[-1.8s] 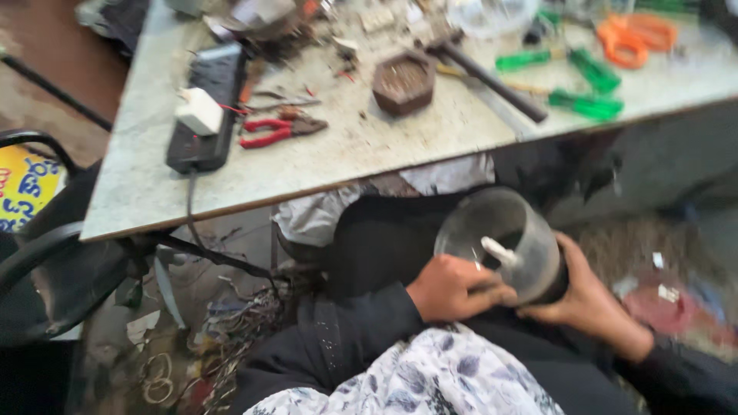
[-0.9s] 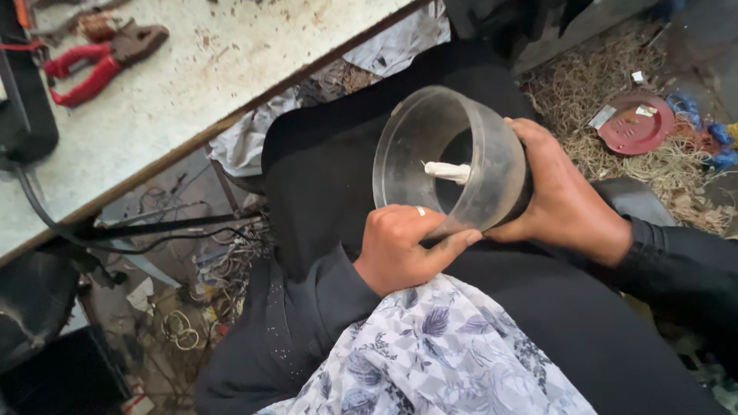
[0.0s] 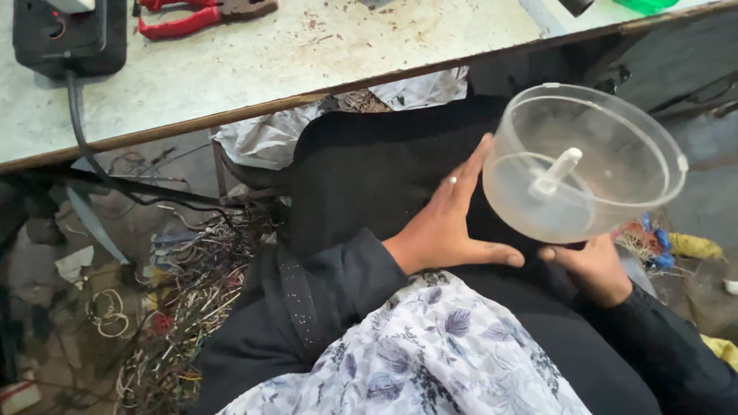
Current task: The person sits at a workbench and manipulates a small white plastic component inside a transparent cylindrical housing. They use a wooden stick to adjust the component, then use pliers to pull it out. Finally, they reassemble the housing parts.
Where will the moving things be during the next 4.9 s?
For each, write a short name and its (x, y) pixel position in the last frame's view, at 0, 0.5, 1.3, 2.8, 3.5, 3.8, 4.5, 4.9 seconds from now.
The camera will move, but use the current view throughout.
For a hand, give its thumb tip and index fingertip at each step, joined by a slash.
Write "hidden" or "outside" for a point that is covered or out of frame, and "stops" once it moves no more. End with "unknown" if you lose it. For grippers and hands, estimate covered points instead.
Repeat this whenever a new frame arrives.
clear mixer jar with black base: (580, 167) (589, 191) (579, 187) (314, 10) (324, 30) (324, 39) (303, 28) (305, 33)
claw hammer: (574, 6) hidden hidden outside outside outside (418, 11) (502, 91)
left hand: (514, 264)/(486, 140) (542, 256)/(555, 158) (556, 248)/(525, 140) (289, 59)/(282, 51) (325, 93)/(312, 100) (318, 103)/(308, 114) (301, 91)/(293, 106) (304, 93)/(297, 109)
right hand: (539, 256)/(547, 207) (704, 173)/(671, 173) (603, 128)/(598, 156) (553, 36)/(571, 12) outside (556, 27)/outside (458, 114)/(465, 30) (427, 106)/(432, 16)

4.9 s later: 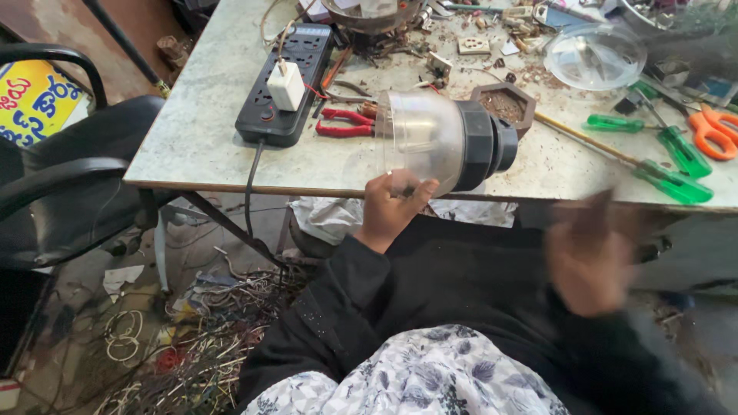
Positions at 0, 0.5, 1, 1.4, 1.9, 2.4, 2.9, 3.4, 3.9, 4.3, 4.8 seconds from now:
clear mixer jar with black base: (444, 143) (448, 141) (448, 142) (441, 143) (447, 140) (457, 149) (468, 156) (463, 167) (449, 162) (447, 165) (457, 152)
claw hammer: (593, 219) (632, 223) (650, 238) (598, 157) (668, 126) (605, 162) (627, 169) (622, 168) (615, 174) stops
left hand: (431, 180)/(417, 189) (431, 180)/(414, 189) (430, 180)/(415, 189) (423, 178)/(405, 188) (421, 178)/(405, 183) (412, 180)/(397, 192) (403, 175)/(393, 185) (359, 169)/(380, 151) (355, 162)/(386, 145) (356, 162)/(388, 147) (371, 166)/(397, 151)
right hand: (527, 214)/(550, 160) (543, 222)/(568, 167) (535, 231)/(561, 172) (579, 229)/(609, 176) (639, 205)/(665, 148) (569, 234)/(584, 188) (610, 218)/(614, 186) (606, 218)/(621, 195) (599, 230)/(618, 200) (589, 236)/(604, 207) (587, 230)/(599, 204)

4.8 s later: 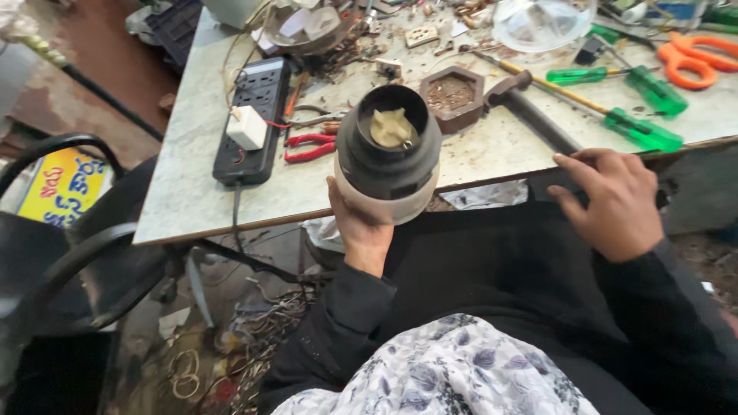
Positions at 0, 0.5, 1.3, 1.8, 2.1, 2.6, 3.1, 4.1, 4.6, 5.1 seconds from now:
clear mixer jar with black base: (389, 153) (436, 139) (420, 146) (420, 146) (420, 146) (420, 146) (420, 146) (416, 142) (505, 275) (493, 277)
silver long-nose pliers: (316, 116) (316, 116) (316, 116) (316, 116) (316, 116) (316, 116) (383, 147) (566, 230) (616, 251) (561, 250)
left hand: (330, 182)/(354, 160) (387, 180)/(425, 194) (327, 114)/(329, 105) (328, 106)/(331, 104) (332, 105)/(335, 105) (328, 104)/(335, 100) (283, 70)/(269, 41) (434, 128)/(381, 64) (510, 297)/(503, 217) (506, 252)/(527, 225)
right hand: (555, 193)/(561, 163) (492, 231)/(499, 169) (467, 222)/(482, 152) (464, 228)/(471, 162) (464, 232)/(469, 166) (475, 239)/(478, 171) (503, 233)/(523, 163) (600, 257)/(584, 233) (664, 285)/(647, 246) (616, 286)/(582, 258)

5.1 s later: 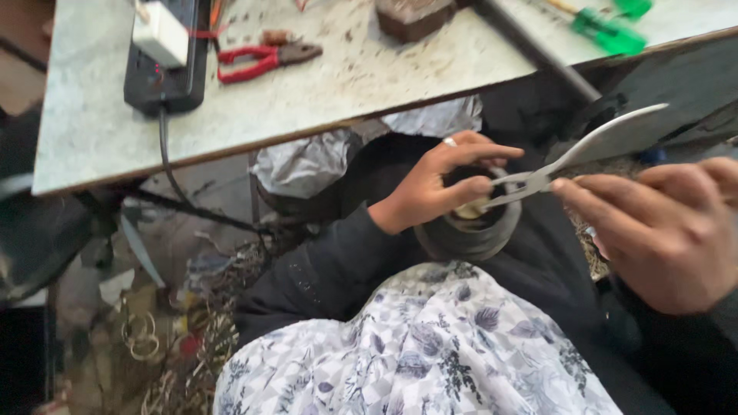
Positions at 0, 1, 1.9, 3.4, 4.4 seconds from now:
clear mixer jar with black base: (467, 217) (462, 218) (472, 208) (448, 209) (461, 208)
silver long-nose pliers: (548, 175) (543, 172) (578, 166) (512, 171) (532, 172)
left hand: (483, 187)/(503, 161) (498, 201)/(512, 164) (480, 237)/(484, 155) (472, 198)/(475, 156) (487, 225)/(467, 149)
right hand: (588, 216)/(559, 190) (542, 182)/(590, 75) (634, 170)/(631, 90) (496, 185)/(537, 103) (534, 136)/(547, 86)

